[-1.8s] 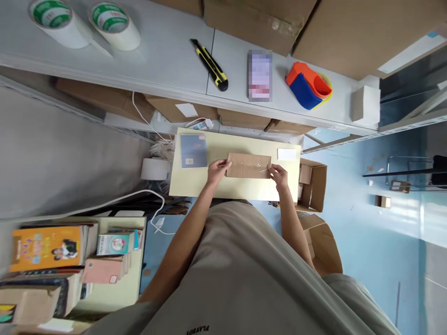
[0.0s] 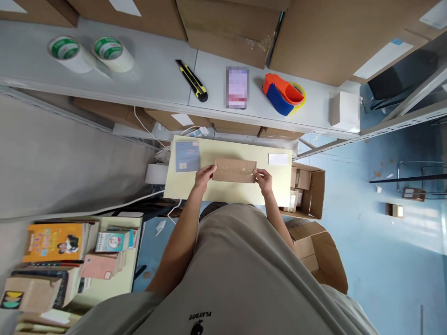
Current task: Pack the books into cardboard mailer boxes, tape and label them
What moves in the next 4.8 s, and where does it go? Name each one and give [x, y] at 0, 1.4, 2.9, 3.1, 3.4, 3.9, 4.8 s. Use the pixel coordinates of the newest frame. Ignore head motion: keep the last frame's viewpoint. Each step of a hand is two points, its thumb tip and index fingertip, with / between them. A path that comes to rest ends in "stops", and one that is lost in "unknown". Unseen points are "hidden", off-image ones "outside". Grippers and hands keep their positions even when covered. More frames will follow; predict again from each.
orange and blue tape dispenser: [284, 95] [284, 95] [284, 95] [284, 95] [284, 95] [260, 126] [218, 183]
left hand: [219, 166]/[215, 166] [218, 165]/[215, 167] [216, 164]/[214, 167] [214, 164]/[212, 164] [234, 146]/[235, 139] [266, 133]/[267, 123] [197, 170]/[205, 173]
right hand: [253, 169]/[255, 172] [252, 169]/[255, 172] [253, 170]/[253, 172] [252, 172]/[253, 170] [264, 149]/[268, 141] unknown

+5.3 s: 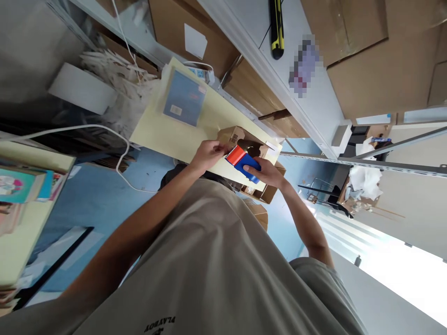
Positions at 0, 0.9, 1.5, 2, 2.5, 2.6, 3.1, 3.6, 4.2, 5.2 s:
small brown cardboard mailer box: [242, 144] [239, 146] [237, 148] [244, 150] [248, 153] [248, 153] [252, 156] [255, 158] [255, 157] [261, 159]
orange and blue tape dispenser: [244, 163] [268, 149] [268, 152] [268, 157] [275, 160] [277, 161] [268, 161] [278, 165] [279, 167] [329, 111]
right hand: [240, 166]/[247, 169] [260, 149]/[278, 160] [261, 152]/[277, 163] [262, 158]/[276, 167] [267, 161]/[280, 168] [269, 162]/[281, 170] [264, 163]/[267, 160] [272, 168]/[274, 168] [273, 170]/[278, 168] [323, 117]/[326, 112]

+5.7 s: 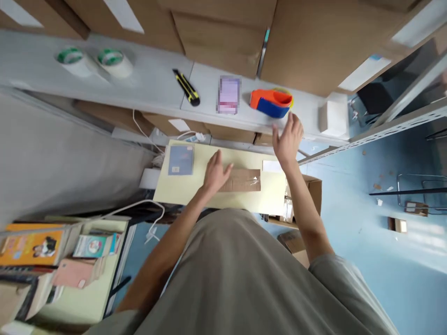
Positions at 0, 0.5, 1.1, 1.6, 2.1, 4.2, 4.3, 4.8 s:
small brown cardboard mailer box: [240, 180] [239, 179] [228, 173] [225, 174] [226, 169] [225, 173] stops
blue book in clear plastic wrap: [181, 159] [181, 159] [181, 159] [181, 159] [181, 159] [170, 160] [166, 157] [210, 149]
left hand: [233, 164]/[225, 151] [224, 179]/[219, 188] [205, 191]/[210, 189] [206, 170]/[209, 166] [206, 168]/[207, 176] [167, 164]/[169, 166] [158, 161]/[159, 163] [193, 156]/[192, 155]
right hand: [271, 128]/[281, 116] [255, 178]/[256, 178] [247, 194]/[243, 192] [245, 174]/[246, 174] unknown

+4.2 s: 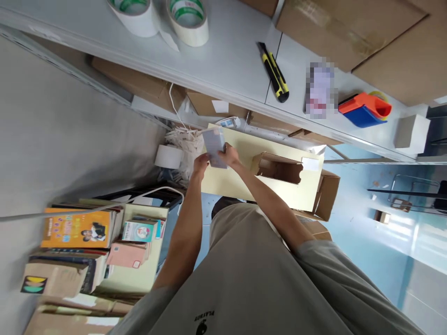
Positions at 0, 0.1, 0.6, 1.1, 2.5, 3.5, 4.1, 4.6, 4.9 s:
small brown cardboard mailer box: [278, 167] [278, 167] [278, 167] [278, 167] [278, 167] [272, 167] [270, 169] [269, 167] [273, 172]
blue book in clear plastic wrap: [215, 148] [217, 146] [304, 162] [311, 179] [318, 190] stops
left hand: [212, 152]/[211, 153] [207, 150]/[204, 150] [271, 158]/[264, 154] [283, 162]/[283, 155] [252, 172]/[253, 162] [259, 171]/[256, 160] [257, 171]/[258, 165] [255, 166]/[256, 164] [257, 169]/[259, 167]
right hand: [213, 149]/[221, 150] [216, 151]/[224, 151] [301, 166]/[296, 150] [308, 170]/[302, 165] [302, 175]/[296, 168] [289, 173]/[288, 166] [289, 174]/[287, 169] unknown

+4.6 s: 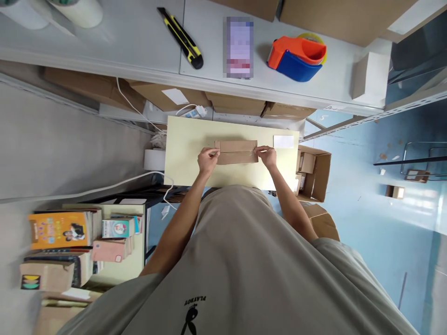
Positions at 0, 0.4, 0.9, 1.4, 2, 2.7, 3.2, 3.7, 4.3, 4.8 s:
small brown cardboard mailer box: [236, 152] [241, 156] [243, 158] [243, 154] stops
orange and blue tape dispenser: [297, 58] [297, 58] [297, 58] [297, 58] [292, 64] [230, 145] [216, 161] [218, 157] [219, 152] [230, 152]
left hand: [217, 152]/[219, 150] [219, 154]/[221, 153] [226, 153]/[224, 150] [230, 135]/[229, 124] [269, 103]/[276, 88] [230, 164]/[229, 161] [204, 145]/[208, 153] [216, 151]/[217, 155] [219, 150]/[220, 156] [227, 155]/[226, 156]

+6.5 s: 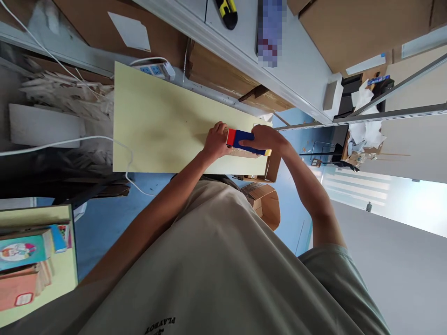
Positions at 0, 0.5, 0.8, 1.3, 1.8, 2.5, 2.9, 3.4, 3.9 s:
small brown cardboard mailer box: [239, 150] [238, 152] [239, 150] [239, 149] [233, 143] [243, 148] [240, 151] stops
orange and blue tape dispenser: [246, 141] [253, 146] [254, 145] [252, 140] [254, 137] [257, 140] [255, 145] [260, 144] [247, 140]
left hand: [232, 147]/[232, 133] [233, 150]/[233, 136] [231, 149]/[232, 136] [246, 168]/[249, 161] [251, 156]/[256, 147] [238, 151]/[237, 121] [237, 150]/[237, 137] [235, 148]/[234, 139] [235, 146]/[231, 138]
right hand: [239, 145]/[253, 144] [247, 148]/[259, 151] [247, 150]/[260, 149] [245, 144]/[252, 138] [244, 140]/[253, 134] [249, 144]/[259, 141] [246, 150]/[256, 145] [250, 149]/[262, 147] [239, 145]/[249, 137]

